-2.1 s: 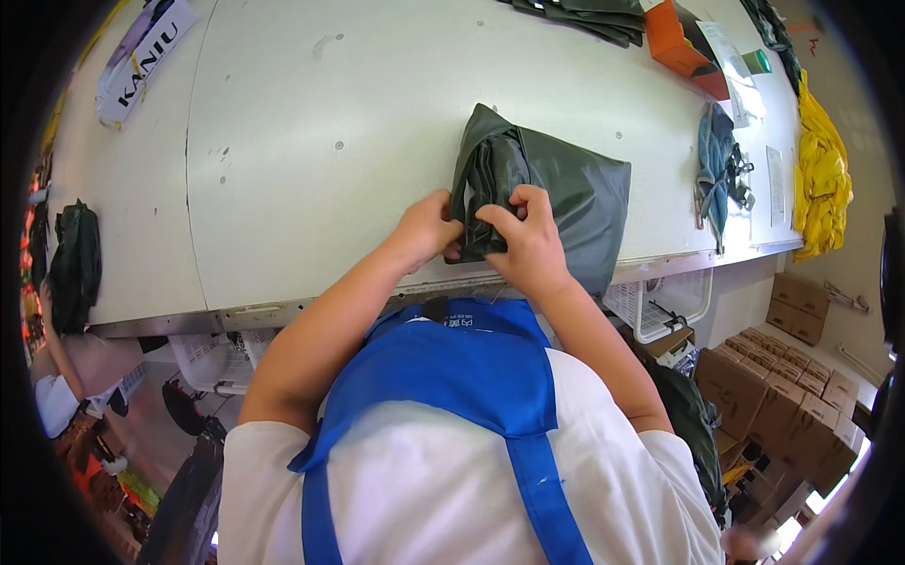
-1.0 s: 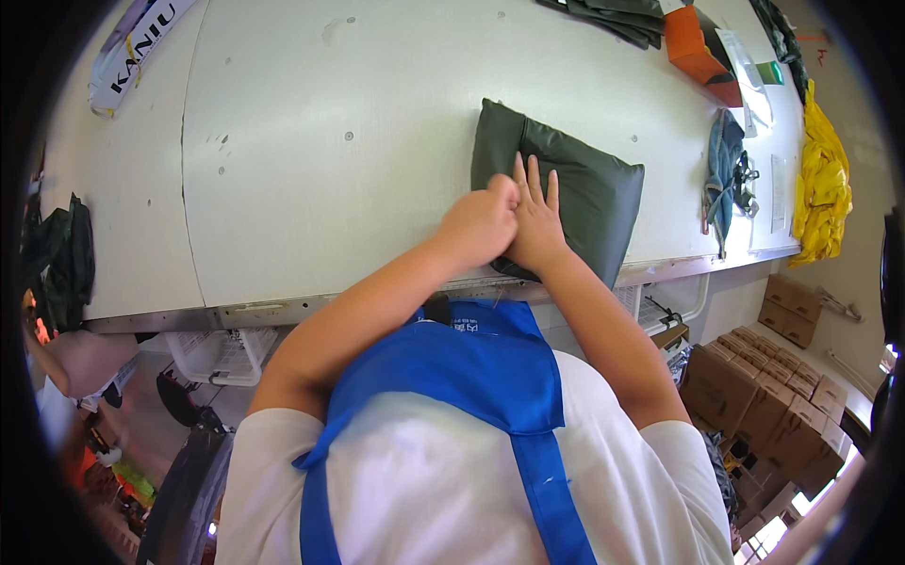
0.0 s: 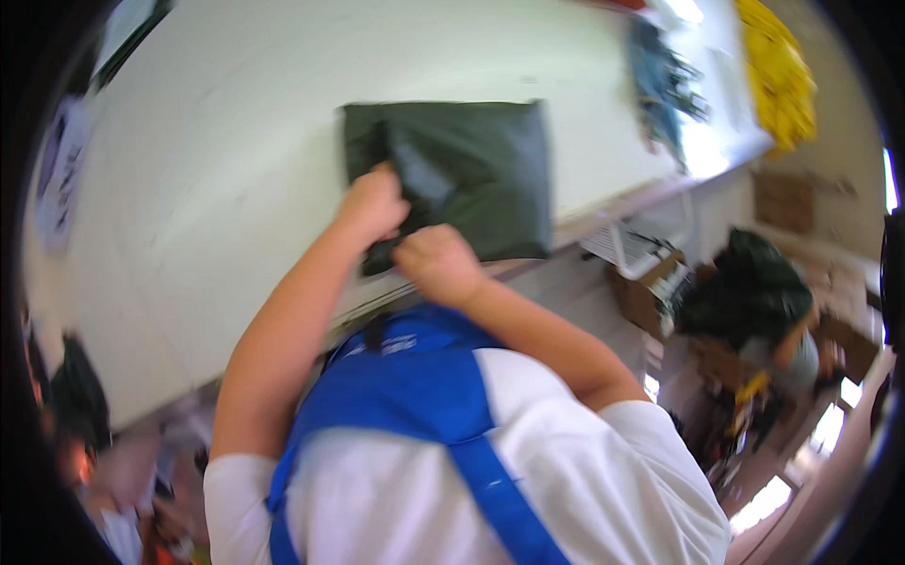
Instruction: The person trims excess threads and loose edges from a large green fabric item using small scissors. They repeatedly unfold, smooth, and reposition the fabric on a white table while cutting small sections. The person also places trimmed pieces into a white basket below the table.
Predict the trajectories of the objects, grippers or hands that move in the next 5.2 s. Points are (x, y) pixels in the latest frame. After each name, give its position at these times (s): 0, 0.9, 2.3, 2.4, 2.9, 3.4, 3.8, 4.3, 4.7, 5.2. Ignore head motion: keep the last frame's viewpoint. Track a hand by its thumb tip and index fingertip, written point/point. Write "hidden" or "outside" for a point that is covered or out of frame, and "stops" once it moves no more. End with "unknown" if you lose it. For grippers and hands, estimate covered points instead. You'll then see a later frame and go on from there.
green zip pouch with printed label: (447, 181) (415, 180) (689, 279) (681, 276) hidden hidden hidden hidden hidden hidden
bunch of green fabric scraps: (686, 88) (686, 88) (686, 88) (686, 88) (681, 74) (756, 86) (788, 171) (447, 250) (485, 338) (448, 339)
left hand: (396, 202)/(394, 190) (374, 247)/(365, 247) (661, 337)/(678, 317) (651, 302)/(662, 281) (564, 251)/(554, 227) (596, 203)/(545, 111) (686, 228)/(675, 131) (450, 221)/(445, 188) (466, 299)/(457, 281) (428, 336)/(418, 328)
right hand: (406, 270)/(411, 266) (376, 243)/(376, 242) (690, 301)/(696, 297) (701, 295)/(703, 291) (666, 86)/(690, 81) (751, 84)/(751, 72) (783, 128)/(783, 111) (567, 289)/(601, 157) (535, 344)/(529, 329) (461, 371)/(463, 360)

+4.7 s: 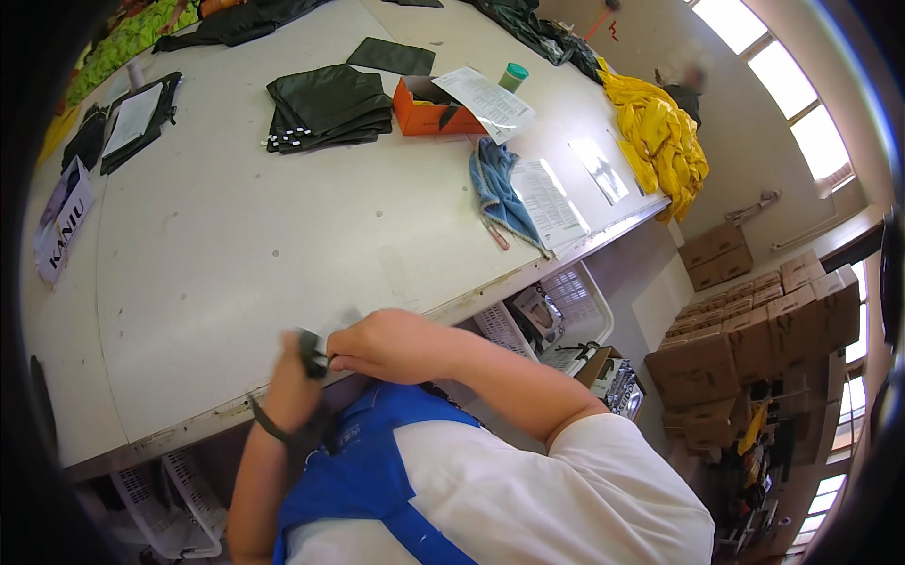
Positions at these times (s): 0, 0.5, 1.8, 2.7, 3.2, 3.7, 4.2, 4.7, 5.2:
bunch of green fabric scraps: (307, 364) (299, 386) (303, 388) hidden hidden hidden hidden hidden hidden
green hooded rain jacket: hidden hidden hidden hidden (327, 535) (334, 526) outside outside hidden
left hand: (317, 361)/(308, 345) (289, 389)/(280, 379) (333, 452)/(337, 446) (327, 459)/(323, 436) (330, 477)/(311, 482) (351, 531)/(344, 531) (334, 556)/(322, 518) (326, 562)/(317, 540) unknown
right hand: (342, 368)/(341, 361) (318, 426)/(324, 421) (329, 389)/(330, 375) (356, 458)/(352, 457) (357, 486)/(361, 490) (343, 446)/(348, 444) (341, 558)/(341, 549) (176, 519)/(149, 502) unknown

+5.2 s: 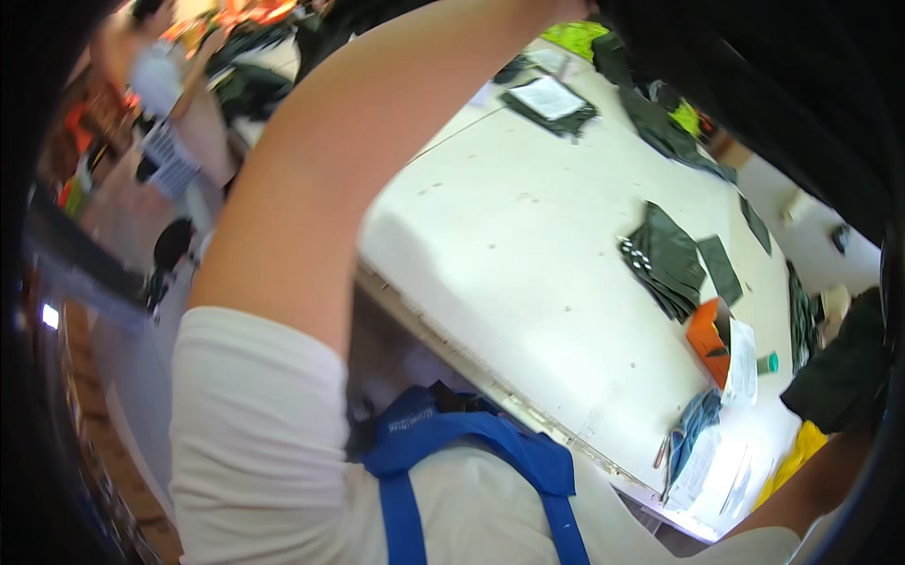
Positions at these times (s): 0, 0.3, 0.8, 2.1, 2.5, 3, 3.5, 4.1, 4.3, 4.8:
green hooded rain jacket: (749, 99) (734, 177) (631, 217) (596, 215) (597, 202) (580, 187) (600, 206) (603, 250) (593, 264) (579, 266)
left hand: outside (636, 105)/(625, 105) (609, 301)/(637, 270) (547, 219)/(553, 200) (552, 297)/(566, 302) (570, 249)/(587, 248) (549, 245)/(573, 252) (484, 297)/(493, 288) (472, 337)/(468, 329) (488, 309)/(493, 297)
right hand: (851, 282)/(859, 245) (781, 271)/(774, 249) (512, 341)/(512, 308) (588, 359)/(607, 357) (597, 314)/(596, 307) (586, 271)/(585, 261) (525, 308)/(571, 290) (596, 386)/(599, 382) (622, 402)/(621, 393) (530, 397)/(531, 385)

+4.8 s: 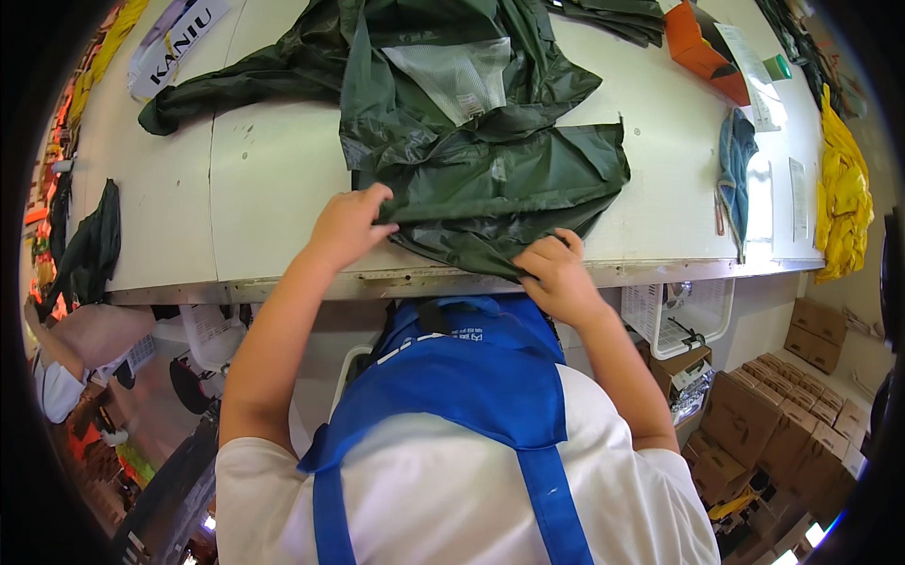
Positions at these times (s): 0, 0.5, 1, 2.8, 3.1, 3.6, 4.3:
green hooded rain jacket: (445, 85) (435, 105) (435, 105) (431, 122) (427, 116) (427, 107) (423, 104)
left hand: (395, 220)/(386, 202) (360, 239)/(349, 226) (490, 278)/(489, 240) (472, 281)/(490, 250) (478, 282)/(474, 249) (470, 251)/(464, 240) (481, 237)/(475, 232)
right hand: (531, 279)/(520, 267) (488, 284)/(496, 232) (488, 292)/(481, 259) (527, 270)/(520, 262) (518, 237)/(523, 211) (506, 262)/(495, 240) (509, 172)/(508, 163)

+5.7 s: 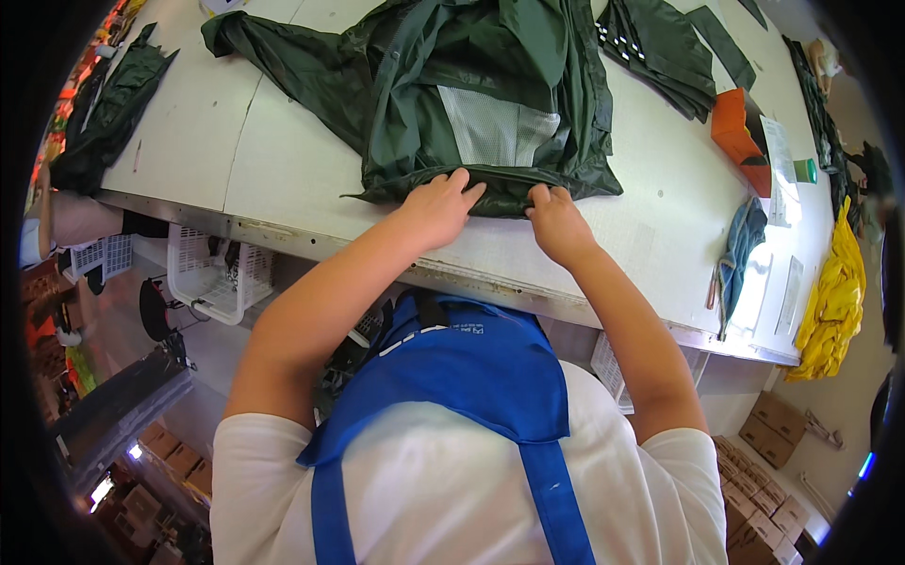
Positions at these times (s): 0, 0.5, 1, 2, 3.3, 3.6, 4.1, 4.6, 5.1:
green hooded rain jacket: (484, 102) (482, 99) (478, 120) (483, 131) (493, 143) (493, 149) (509, 144) (498, 151) (507, 152)
small pink thread snips: (711, 290) (711, 290) (711, 290) (711, 290) (709, 288) (686, 256) (635, 253) (631, 224) (630, 207)
left hand: (469, 213)/(475, 192) (453, 205)/(456, 196) (441, 215)/(445, 209) (540, 248)/(536, 246) (393, 210)/(378, 192) (381, 248)/(379, 235) (581, 244)/(578, 205) (573, 223)/(574, 208) (576, 224)/(587, 215)
right hand: (534, 211)/(533, 200) (536, 215)/(539, 202) (524, 229)/(528, 221) (560, 245)/(559, 236) (701, 292)/(705, 293) (668, 256)/(669, 254) (601, 251)/(610, 246) (607, 237)/(614, 228) (610, 219)/(624, 212)

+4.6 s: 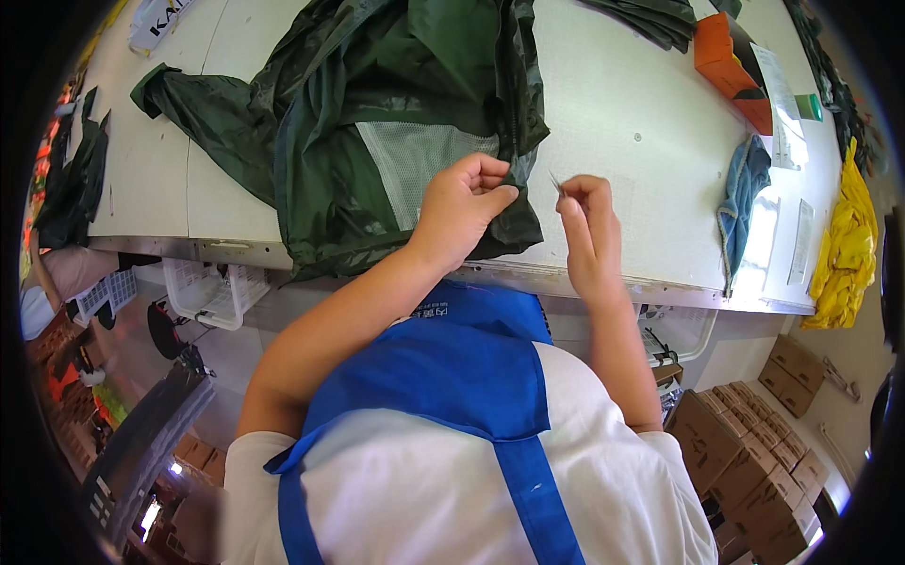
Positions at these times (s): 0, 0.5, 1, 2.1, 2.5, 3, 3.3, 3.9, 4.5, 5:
small pink thread snips: (563, 192) (559, 173) (557, 175) (573, 149) (577, 149) (561, 161) (558, 166) (572, 149) (561, 144) (647, 147)
left hand: (512, 192)/(513, 172) (512, 193)/(523, 181) (515, 207)/(530, 185) (534, 168)/(520, 141) (524, 154)/(520, 160) (519, 152)/(514, 158) (525, 154)/(520, 159) (530, 167)/(517, 153) (528, 155)/(518, 154) (303, 223)/(272, 210)
right hand: (552, 205)/(561, 192) (553, 182)/(572, 170) (563, 184)/(580, 177) (548, 169)/(559, 159) (557, 160)/(563, 153) (570, 168)/(576, 154) (564, 172)/(570, 159) (573, 163)/(584, 149) (559, 161)/(567, 147) (612, 150)/(621, 143)

